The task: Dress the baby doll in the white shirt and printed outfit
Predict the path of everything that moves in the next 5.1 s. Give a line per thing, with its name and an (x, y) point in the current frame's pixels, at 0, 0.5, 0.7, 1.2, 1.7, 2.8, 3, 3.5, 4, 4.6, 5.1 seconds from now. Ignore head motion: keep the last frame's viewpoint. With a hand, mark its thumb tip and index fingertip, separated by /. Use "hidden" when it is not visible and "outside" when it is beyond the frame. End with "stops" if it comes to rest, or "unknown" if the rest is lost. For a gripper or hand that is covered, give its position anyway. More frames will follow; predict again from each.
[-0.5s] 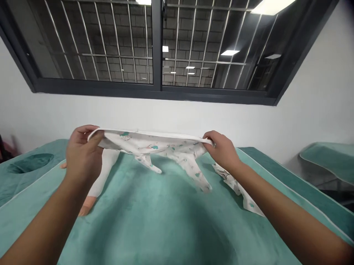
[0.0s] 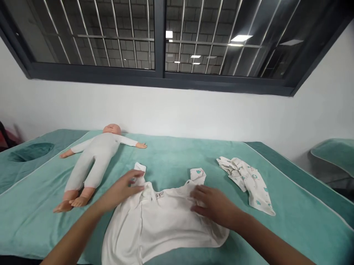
white printed baby shirt: (165, 221) (168, 218) (166, 191) (169, 171) (154, 195) (172, 190) (171, 182) (170, 177) (170, 176) stops
left hand: (144, 190)/(148, 180) (146, 185)/(145, 187) (132, 169)/(138, 165) (112, 167)/(115, 155) (119, 163)/(128, 139) (134, 161)/(136, 160) (140, 159)/(141, 158) (150, 161)/(152, 156) (162, 163)/(161, 154) (164, 166)/(163, 161) (162, 196)/(164, 195)
right hand: (192, 213)/(189, 204) (183, 179)/(183, 178) (201, 162)/(204, 165) (233, 164)/(221, 160) (183, 209)/(178, 188) (202, 164)/(204, 165) (195, 159)/(197, 161) (189, 159)/(186, 153) (176, 164)/(180, 154) (177, 169)/(175, 165) (197, 193)/(193, 193)

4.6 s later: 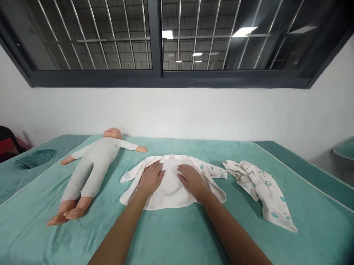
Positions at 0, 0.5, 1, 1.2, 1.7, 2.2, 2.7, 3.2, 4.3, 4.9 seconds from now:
left hand: (164, 172)/(163, 165) (162, 206)/(165, 204) (128, 179)/(126, 171) (125, 174)/(128, 171) (120, 170)/(122, 164) (127, 171)/(125, 165) (124, 172)/(122, 168) (119, 166)/(116, 167) (131, 170)/(134, 168) (136, 196)/(128, 187)
right hand: (179, 175)/(177, 170) (201, 203)/(197, 202) (219, 171)/(222, 167) (215, 168)/(217, 169) (228, 166)/(228, 162) (210, 175)/(206, 170) (211, 176)/(207, 170) (211, 176)/(207, 171) (212, 174)/(208, 170) (216, 194)/(217, 186)

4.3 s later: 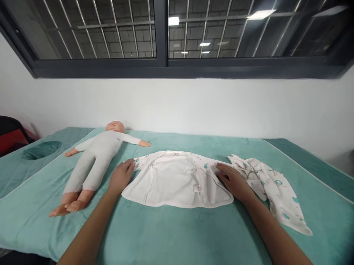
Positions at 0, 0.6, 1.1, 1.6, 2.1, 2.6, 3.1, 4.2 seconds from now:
white printed baby shirt: (176, 178) (176, 178) (176, 177) (176, 181) (175, 185) (174, 188) (176, 188) (176, 185)
left hand: (134, 165)/(136, 163) (138, 193)/(130, 182) (143, 201)/(141, 190) (141, 205)/(137, 193) (132, 202)/(131, 189) (136, 207)/(139, 197) (160, 166)/(159, 167) (155, 203)/(157, 193)
right hand: (218, 173)/(214, 168) (223, 194)/(223, 186) (215, 207)/(208, 194) (224, 210)/(220, 197) (225, 210)/(224, 196) (216, 228)/(210, 205) (194, 172)/(193, 173) (195, 203)/(193, 199)

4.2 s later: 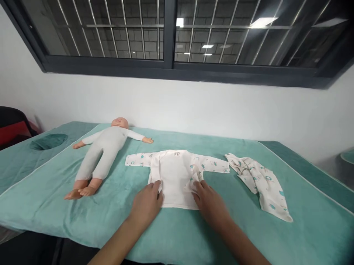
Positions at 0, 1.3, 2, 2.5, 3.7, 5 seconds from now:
white printed baby shirt: (176, 179) (173, 178) (164, 170) (164, 170) (156, 184) hidden
baby doll: (108, 145) (108, 145) (111, 145) (114, 142) (183, 175) (180, 173)
left hand: (159, 191)/(160, 184) (150, 180)/(149, 171) unknown
right hand: (195, 193)/(193, 190) (184, 182)/(180, 174) (118, 124)/(123, 128) (121, 120)/(119, 125) (161, 156)/(161, 150) (163, 155)/(161, 153)

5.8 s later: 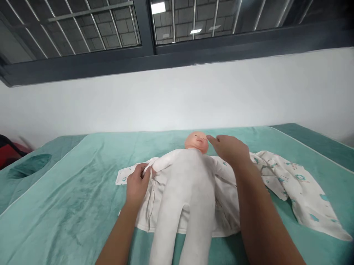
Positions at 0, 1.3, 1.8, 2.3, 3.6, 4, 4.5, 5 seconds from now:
white printed baby shirt: (154, 195) (163, 193) (207, 202) hidden (184, 200) (175, 198) (180, 190) (179, 189)
baby doll: (188, 184) (179, 185) (179, 189) (167, 185) (173, 197) stops
left hand: (149, 169)/(148, 168) (162, 180)/(161, 175) (189, 176)/(191, 167) (194, 157)/(202, 154) (180, 156)/(183, 152) (186, 163)/(185, 158) (182, 156)/(177, 154) (183, 157)/(177, 155)
right hand: (206, 137)/(211, 149) (195, 160)/(194, 158) (221, 153)/(202, 151) unknown

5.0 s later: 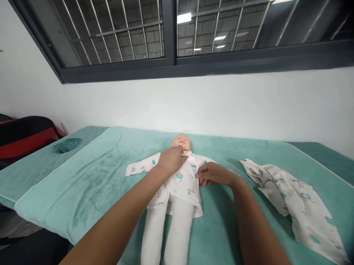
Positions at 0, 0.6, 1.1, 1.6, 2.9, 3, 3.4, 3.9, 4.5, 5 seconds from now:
white printed baby shirt: (180, 183) (178, 180) (168, 178) (180, 160) (173, 190) stops
printed baby pants: (293, 200) (293, 200) (293, 200) (293, 200) (197, 211) (198, 213) (192, 231) (180, 229) (172, 252) (177, 233)
baby doll: (175, 185) (175, 185) (175, 185) (184, 171) (179, 173) stops
left hand: (187, 156)/(182, 154) (162, 169)/(159, 173) (157, 168)/(158, 171) (170, 163)/(171, 155) (179, 196)/(179, 185) (177, 201)/(178, 190) (168, 196)/(164, 183) (157, 177)/(156, 176) (163, 175)/(173, 168) (169, 199)/(180, 186)
right hand: (195, 176)/(200, 183) (190, 189)/(198, 200) (196, 181)/(197, 193) (204, 166)/(202, 157) (217, 194)/(212, 197) (205, 200)/(204, 196) (224, 208)/(228, 216) (177, 248)/(185, 237) outside (190, 193)/(180, 203)

